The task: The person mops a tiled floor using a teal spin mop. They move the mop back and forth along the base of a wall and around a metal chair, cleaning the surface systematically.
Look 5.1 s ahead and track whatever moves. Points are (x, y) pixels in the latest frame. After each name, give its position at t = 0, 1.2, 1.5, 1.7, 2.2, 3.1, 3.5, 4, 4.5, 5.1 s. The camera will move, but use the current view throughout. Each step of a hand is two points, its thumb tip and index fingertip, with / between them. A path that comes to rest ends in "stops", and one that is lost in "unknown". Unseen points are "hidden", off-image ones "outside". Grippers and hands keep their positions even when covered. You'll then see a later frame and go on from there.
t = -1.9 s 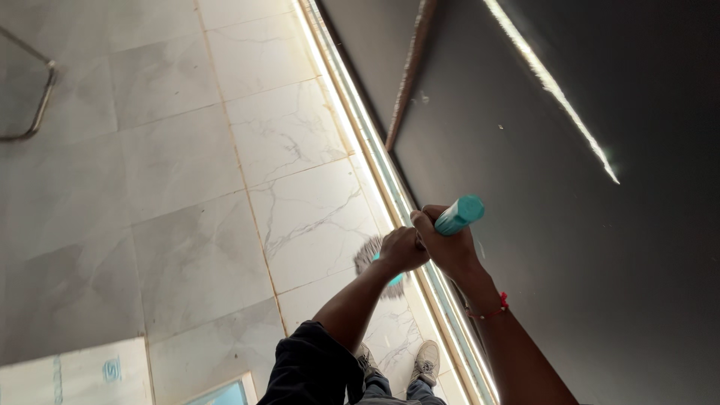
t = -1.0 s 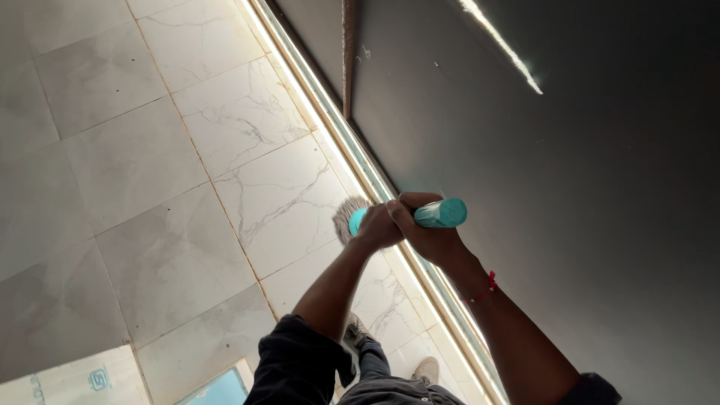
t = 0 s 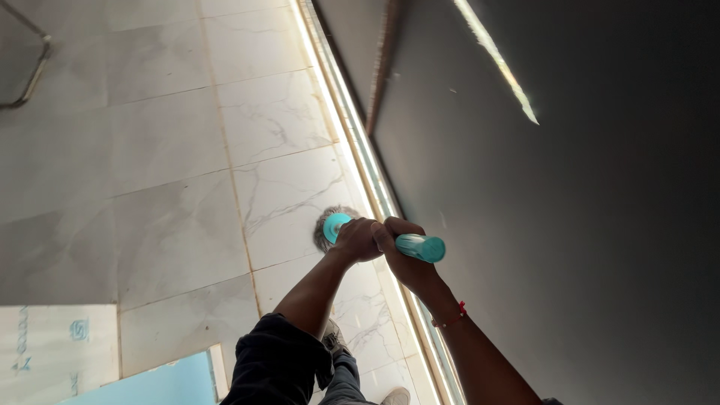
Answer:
teal spin mop: (379, 239) (350, 224) (360, 238) (360, 241) (353, 236) (357, 276) (351, 288) (363, 278) (365, 286) (366, 277)
left hand: (384, 242)/(375, 246) (359, 225)/(350, 234) (365, 242)/(357, 254) (362, 244)/(355, 250) (366, 227)/(359, 233) (358, 272)/(354, 281) (358, 278)/(354, 289) (369, 272)/(360, 277) (376, 280)/(372, 279) (374, 268)/(371, 266)
right hand: (373, 227)/(384, 248) (342, 207)/(362, 223) (345, 206)/(365, 225) (345, 208)/(364, 224) (353, 232)/(373, 243) (349, 262)/(367, 281) (330, 272)/(355, 285) (344, 263)/(371, 277) (344, 268)/(365, 285) (357, 278)/(372, 299)

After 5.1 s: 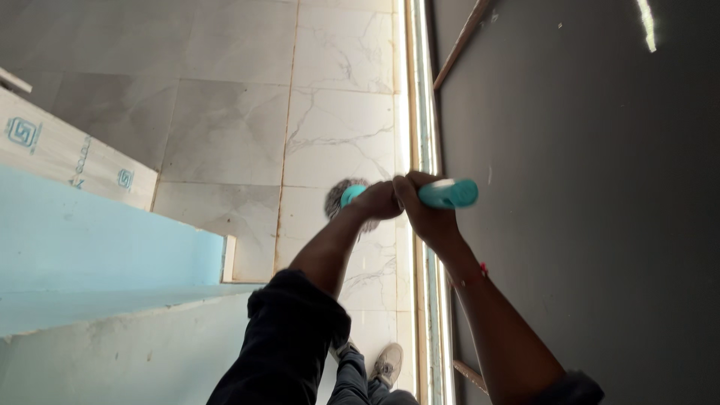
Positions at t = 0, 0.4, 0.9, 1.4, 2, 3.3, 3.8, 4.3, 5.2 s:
teal spin mop: (399, 197) (399, 201) (384, 188) (405, 207) (441, 246) (371, 270) (375, 303) (387, 328) (401, 294)
left hand: (407, 200)/(404, 199) (410, 212)/(400, 223) (397, 193)/(391, 192) (422, 222)/(414, 218) (451, 247)/(448, 244) (382, 259)/(376, 261) (384, 296)/(371, 304) (398, 322)/(383, 320) (413, 288)/(402, 286)
right hand: (395, 180)/(403, 203) (392, 164)/(402, 186) (373, 160)/(393, 183) (394, 182)/(410, 204) (445, 231)/(449, 254) (369, 274)/(385, 291) (356, 286)/(377, 306) (377, 310)/(399, 331) (397, 294)/(413, 319)

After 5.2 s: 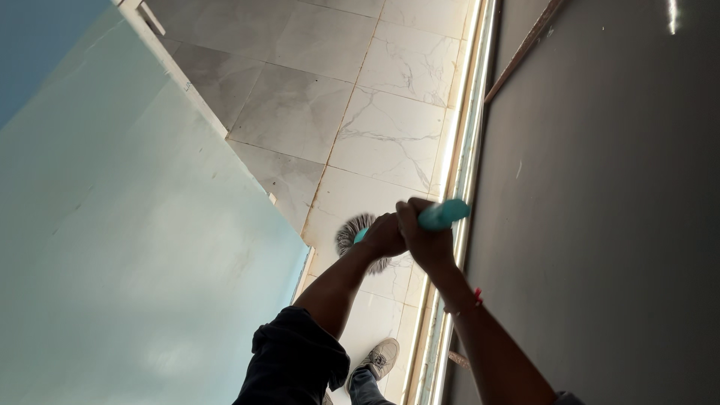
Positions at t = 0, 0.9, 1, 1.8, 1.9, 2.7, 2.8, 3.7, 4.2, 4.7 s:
teal spin mop: (403, 227) (398, 244) (403, 249) (409, 289) (410, 288) (400, 292) (397, 290) (392, 294) (384, 287) (385, 289)
left hand: (416, 237)/(407, 237) (414, 249)/(413, 246) (418, 263)/(414, 261) (419, 298)/(419, 294) (422, 300)/(422, 295) (417, 298)/(411, 290) (412, 292)/(405, 283) (403, 303)/(394, 296) (410, 292)/(406, 277) (400, 296)/(395, 292)
right hand: (398, 207)/(407, 230) (395, 227)/(396, 250) (400, 236)/(401, 258) (397, 294)/(397, 313) (394, 293)/(403, 318) (394, 266)/(401, 292) (388, 267)/(397, 293) (391, 260)/(395, 282) (372, 264)/(382, 287) (369, 263)/(381, 288)

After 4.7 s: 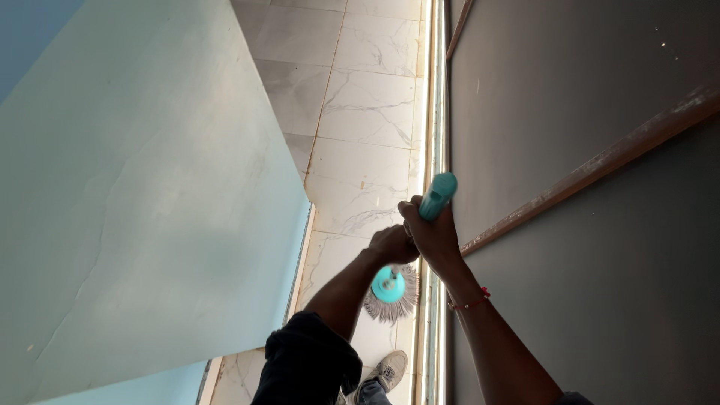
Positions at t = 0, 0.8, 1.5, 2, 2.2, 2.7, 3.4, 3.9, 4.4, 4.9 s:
teal spin mop: (411, 236) (393, 234) (362, 239) (381, 279) (394, 296) (430, 321) (446, 296) (438, 305) (439, 311) (424, 289)
left hand: (421, 246)/(415, 245) (404, 251)/(389, 262) (375, 240)/(370, 240) (393, 291)/(377, 294) (406, 300)/(391, 303) (449, 315)/(438, 315) (457, 302)/(449, 300) (454, 302)/(446, 309) (452, 311)/(440, 312) (437, 289)/(428, 288)
right hand: (400, 206)/(414, 225) (385, 196)/(397, 210) (351, 228)/(368, 245) (373, 247)/(386, 266) (389, 271)/(401, 294) (427, 309)/(436, 336) (440, 282)/(452, 307) (430, 286)/(441, 309) (431, 282)/(443, 303) (417, 263)/(429, 285)

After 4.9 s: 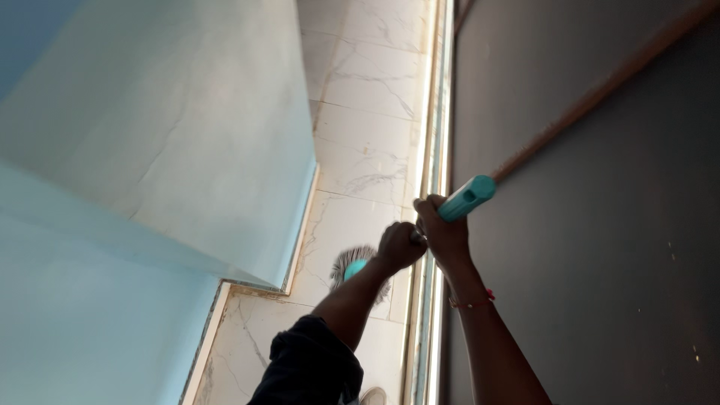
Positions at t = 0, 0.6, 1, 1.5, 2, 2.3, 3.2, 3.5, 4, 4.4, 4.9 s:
teal spin mop: (417, 234) (397, 224) (389, 207) (392, 233) (373, 219) (367, 193) (311, 167) (335, 170) (336, 189) (369, 221) (378, 220)
left hand: (428, 240)/(418, 240) (405, 229)/(399, 232) (397, 216)/(388, 215) (397, 240)/(392, 245) (387, 219)/(378, 219) (378, 194)/(373, 200) (326, 171)/(320, 179) (351, 178)/(342, 185) (356, 195)/(345, 202) (384, 230)/(372, 232) (396, 228)/(386, 226)
right hand: (416, 202)/(427, 220) (395, 206)/(403, 225) (386, 172)/(398, 187) (389, 200)/(400, 218) (366, 209)/(372, 221) (360, 164)/(372, 176) (293, 141)/(306, 151) (316, 135)/(330, 143) (323, 160)/(336, 174) (361, 183)/(373, 196) (378, 198)/(387, 217)

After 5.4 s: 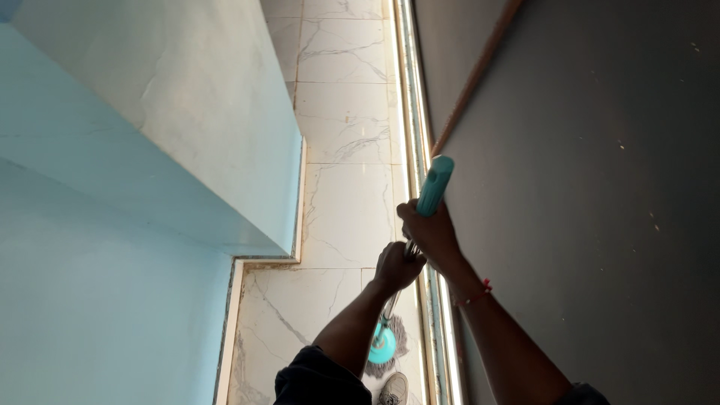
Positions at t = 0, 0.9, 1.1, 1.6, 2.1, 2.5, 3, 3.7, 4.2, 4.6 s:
teal spin mop: (411, 250) (414, 251) (417, 263) (402, 250) (375, 230) (310, 203) (288, 177) (286, 178) (297, 204) (305, 239)
left hand: (423, 258)/(409, 267) (433, 244)/(427, 246) (427, 255)/(420, 263) (419, 245)/(409, 252) (390, 225)/(378, 230) (327, 202)/(321, 211) (304, 183)/(303, 192) (307, 179)/(300, 183) (312, 214)/(307, 222) (321, 240)/(317, 245)
right hand: (399, 211)/(416, 221) (409, 228)/(426, 245) (406, 234)/(421, 249) (397, 231)/(412, 248) (361, 198)/(377, 211) (289, 183)/(308, 193) (264, 149)/(280, 154) (264, 165)/(281, 170) (278, 173)/(291, 181) (293, 219)/(305, 229)

